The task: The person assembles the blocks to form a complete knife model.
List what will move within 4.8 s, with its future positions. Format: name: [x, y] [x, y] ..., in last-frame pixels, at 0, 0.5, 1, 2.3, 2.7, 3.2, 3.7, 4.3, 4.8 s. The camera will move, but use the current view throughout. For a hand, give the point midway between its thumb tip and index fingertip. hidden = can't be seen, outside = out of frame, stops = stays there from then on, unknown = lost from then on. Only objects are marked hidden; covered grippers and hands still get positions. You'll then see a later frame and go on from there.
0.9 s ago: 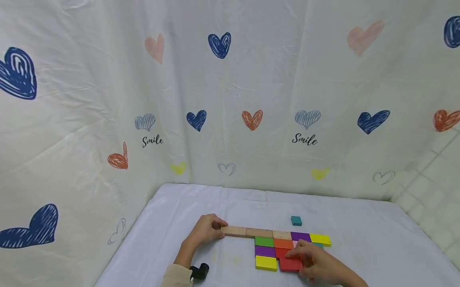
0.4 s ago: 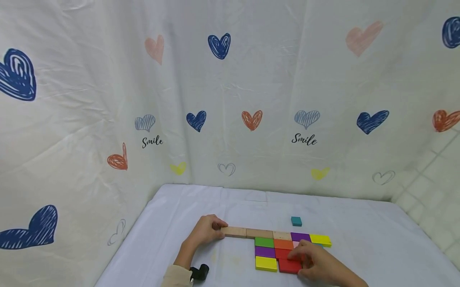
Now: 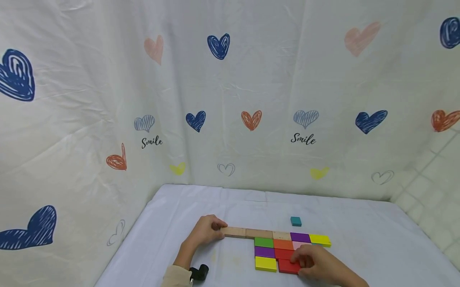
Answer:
small teal square block: [295, 221] [295, 221] [295, 221] [295, 221] [297, 221] [301, 219] [307, 224] [313, 238] [314, 253]
right hand: [300, 270] [297, 270] [299, 266] [303, 221] [302, 222] [305, 222] [311, 227] [317, 240] [318, 256]

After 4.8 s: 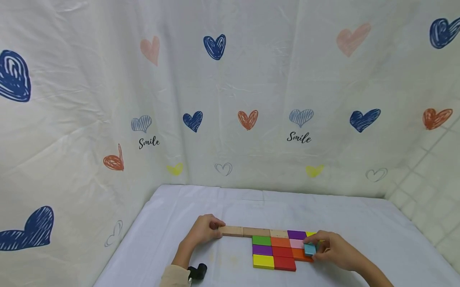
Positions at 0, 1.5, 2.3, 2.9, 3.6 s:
small teal square block: [310, 250] [302, 265] stops
right hand: [315, 252] [308, 268] stops

